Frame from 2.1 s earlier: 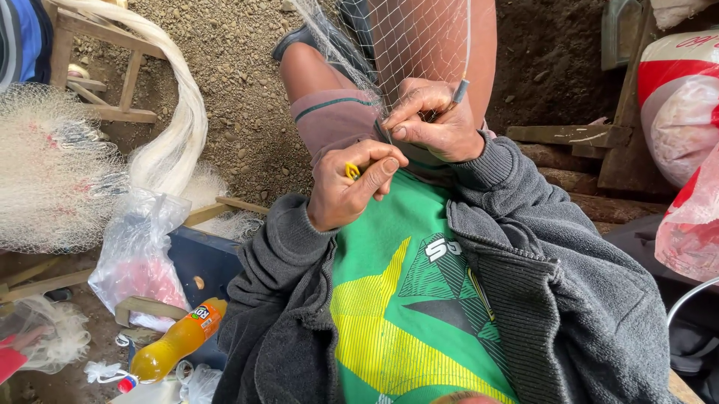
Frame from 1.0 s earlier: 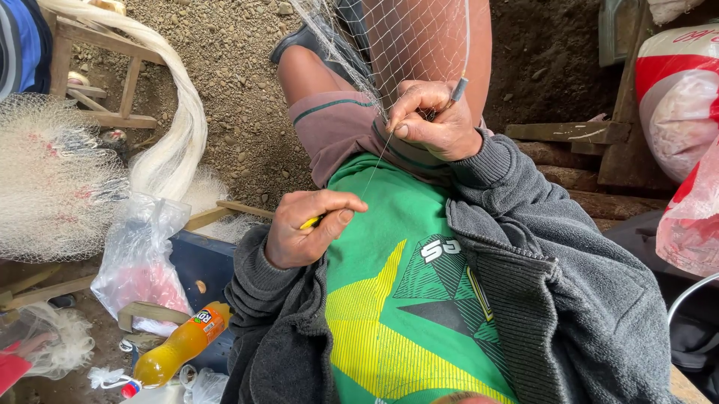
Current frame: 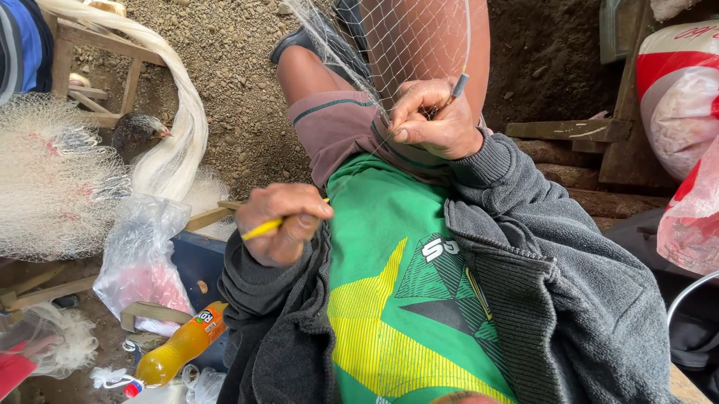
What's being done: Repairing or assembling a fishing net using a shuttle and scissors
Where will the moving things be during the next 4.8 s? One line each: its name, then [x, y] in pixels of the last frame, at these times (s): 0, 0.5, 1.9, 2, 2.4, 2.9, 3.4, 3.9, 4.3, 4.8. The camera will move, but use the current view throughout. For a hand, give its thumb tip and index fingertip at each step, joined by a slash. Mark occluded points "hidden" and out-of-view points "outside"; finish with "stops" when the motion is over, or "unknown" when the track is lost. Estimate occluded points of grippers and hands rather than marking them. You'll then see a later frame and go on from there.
yellow netting shuttle: [275, 224] [316, 143] [369, 111] [386, 120] [285, 214] [432, 185] [339, 147] [260, 205] [295, 195] [346, 192]
white mesh fishing net: [398, 50] [406, 32] [399, 29] [400, 31] [410, 22] [407, 25] [407, 25] [405, 28] [407, 34] [403, 36]
left hand: [315, 209]/[335, 208] [310, 152]/[325, 96] [422, 128]/[426, 112] [430, 139]/[439, 144] [260, 231]/[255, 215] [419, 144]/[433, 140] [324, 146]/[289, 111] [220, 235]/[227, 222] [318, 175]/[306, 143] [368, 190]/[370, 150]
right hand: [387, 136]/[393, 126] [428, 105]/[427, 103] [407, 117]/[406, 115] [410, 116]/[405, 114] [416, 98]/[415, 96] [410, 99]/[414, 94] [412, 96]/[416, 93] [409, 102]/[413, 97] [407, 105]/[413, 100] [402, 112]/[408, 104]

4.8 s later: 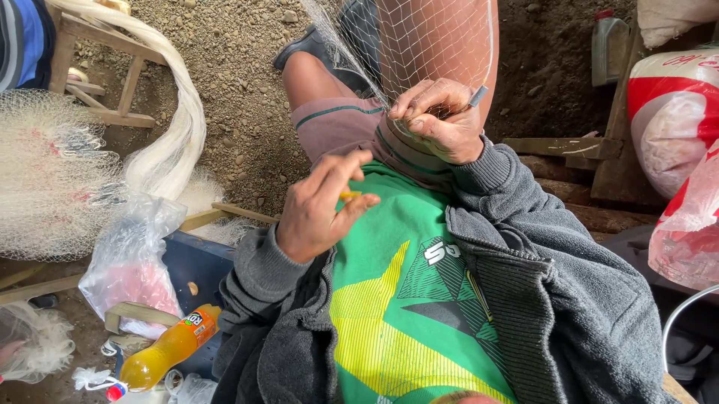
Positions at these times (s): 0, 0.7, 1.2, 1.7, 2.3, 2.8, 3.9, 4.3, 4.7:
yellow netting shuttle: [349, 196] [373, 165] [376, 154] [384, 167] [380, 149] [336, 187] [364, 231] [379, 236] [339, 247]
left hand: [371, 196]/[374, 157] [374, 144]/[374, 111] [369, 148]/[374, 128] [384, 144]/[385, 132] [371, 147]/[360, 118] [324, 220]/[323, 211] [386, 216]/[399, 205] [386, 218]/[407, 213] [367, 226]/[383, 224]
right hand: [406, 121]/[411, 115] [397, 124]/[405, 120] [396, 123]/[403, 119] [393, 124]/[398, 122] [394, 127]/[399, 123] [391, 125]/[397, 124] [399, 127]/[396, 124] [403, 128]/[402, 126] [418, 117]/[415, 114]

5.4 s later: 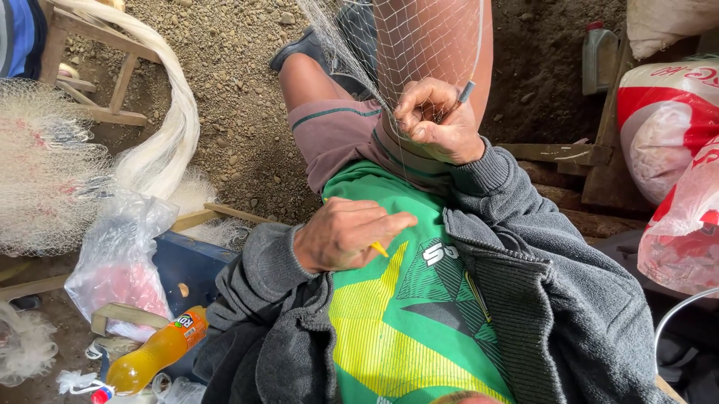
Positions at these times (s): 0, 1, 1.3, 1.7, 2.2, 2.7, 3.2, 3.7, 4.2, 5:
yellow netting shuttle: [377, 247] [391, 193] [348, 65] [340, 117] [356, 109] [388, 113] [370, 137] [324, 160] [282, 195] [361, 225]
left hand: [389, 226]/[413, 219] [433, 193]/[461, 163] [354, 79]/[353, 23] [374, 109]/[384, 100] [391, 121]/[386, 89] [438, 141]/[447, 99] [361, 165]/[363, 155] [357, 151]/[347, 111] [322, 186]/[341, 186] [397, 232]/[423, 223]
right hand: [411, 129]/[402, 113] [414, 111]/[405, 108] [416, 106]/[409, 107] [411, 107]/[404, 107] [405, 111]/[401, 110] [404, 125]/[402, 116] [390, 125]/[388, 120] [389, 131]/[392, 121] [394, 130]/[398, 122] [401, 130]/[403, 125]

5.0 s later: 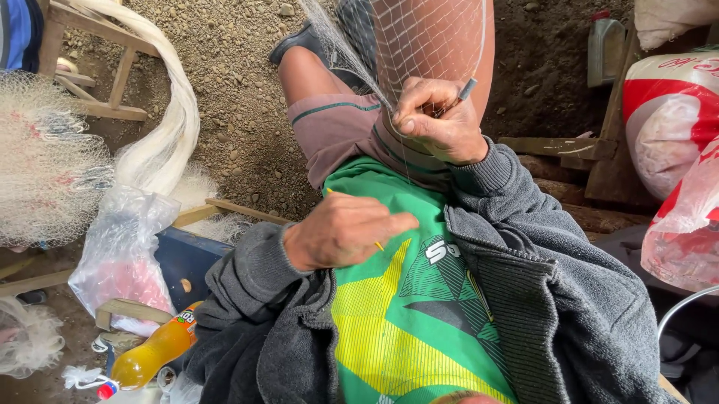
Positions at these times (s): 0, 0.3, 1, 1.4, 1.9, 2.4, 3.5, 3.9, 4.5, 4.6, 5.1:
yellow netting shuttle: [357, 221] [309, 151] [345, 141] [345, 124] [383, 117] [294, 130] [300, 122] [274, 155] [224, 89] [284, 93] [320, 58]
white mesh fishing net: [407, 47] [409, 41] [416, 45] [413, 44] [408, 37] [401, 41] [400, 41] [394, 42] [396, 37] [397, 40] [402, 35]
left hand: [394, 227]/[421, 219] [315, 158]/[323, 107] [378, 134]/[378, 125] [376, 105]/[388, 108] [430, 137]/[431, 100] [288, 145]/[276, 131] [305, 125]/[310, 110] [199, 159]/[168, 129] [211, 92]/[238, 76] [270, 83]/[280, 65] [369, 70]/[378, 77]
right hand: [398, 124]/[400, 118] [424, 96]/[415, 96] [437, 90]/[430, 92] [433, 91]/[422, 94] [418, 96]/[413, 101] [410, 108]/[397, 111] [402, 112]/[399, 109] [380, 125]/[386, 112] [404, 97]/[408, 105] [413, 93]/[414, 105] [419, 94]/[411, 103]

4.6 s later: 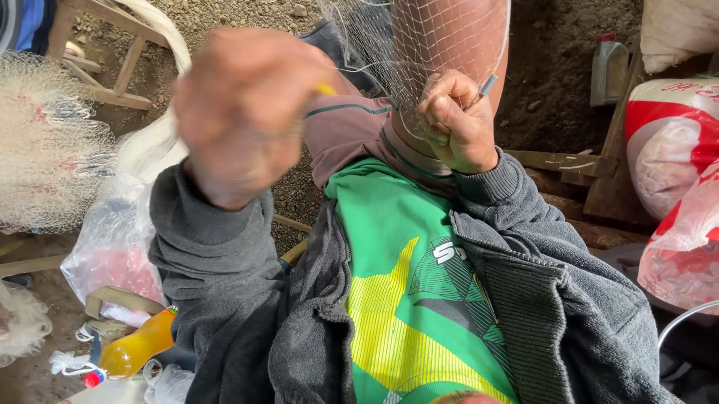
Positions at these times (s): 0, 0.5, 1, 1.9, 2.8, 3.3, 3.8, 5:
yellow netting shuttle: [321, 89] [349, 59] [381, 95] [221, 130] [312, 157] [315, 188] [344, 240] [409, 128]
white mesh fishing net: [421, 47] [427, 43] [424, 44] [422, 50] [425, 53] [422, 55] [422, 59] [435, 53]
left hand: [310, 78]/[319, 62] [395, 74]/[404, 81] [410, 105]/[416, 103] [250, 140]/[266, 125] [311, 162]/[317, 133] [346, 182]/[350, 177] [381, 228]/[389, 218] [418, 140]/[422, 80]
right hand: [433, 99]/[432, 112] [439, 101]/[429, 109] [436, 107]/[427, 113] [414, 131]/[420, 114] [418, 137]/[421, 114] [411, 132]/[418, 121] [410, 139]/[419, 133] [457, 110]/[449, 116]

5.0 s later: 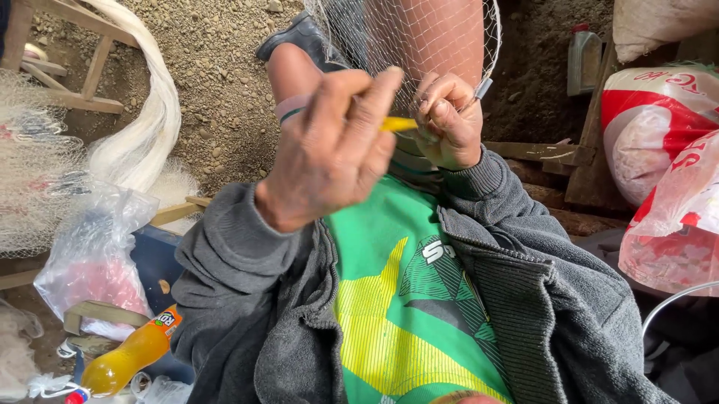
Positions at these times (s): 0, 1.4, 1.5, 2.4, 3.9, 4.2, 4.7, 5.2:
yellow netting shuttle: [391, 123] [419, 114] [427, 113] [302, 134] [164, 89] [168, 75] [310, 124] [329, 128]
white mesh fishing net: [413, 45] [393, 24] [394, 24] [401, 42] [402, 56] [401, 56] [404, 64] [403, 64]
left hand: [400, 136]/[401, 74] [429, 123]/[434, 86] [434, 121]/[442, 93] [333, 131]/[330, 121] [107, 100]/[97, 78] [110, 54]/[117, 37] [361, 116]/[363, 116] [367, 117]/[375, 128]
right hand: [438, 103]/[430, 109] [426, 114]/[417, 110] [420, 119]/[416, 111] [409, 116]/[403, 118] [411, 118]/[409, 120] [415, 117]/[412, 119] [407, 126]/[404, 126] [401, 128]/[401, 129]

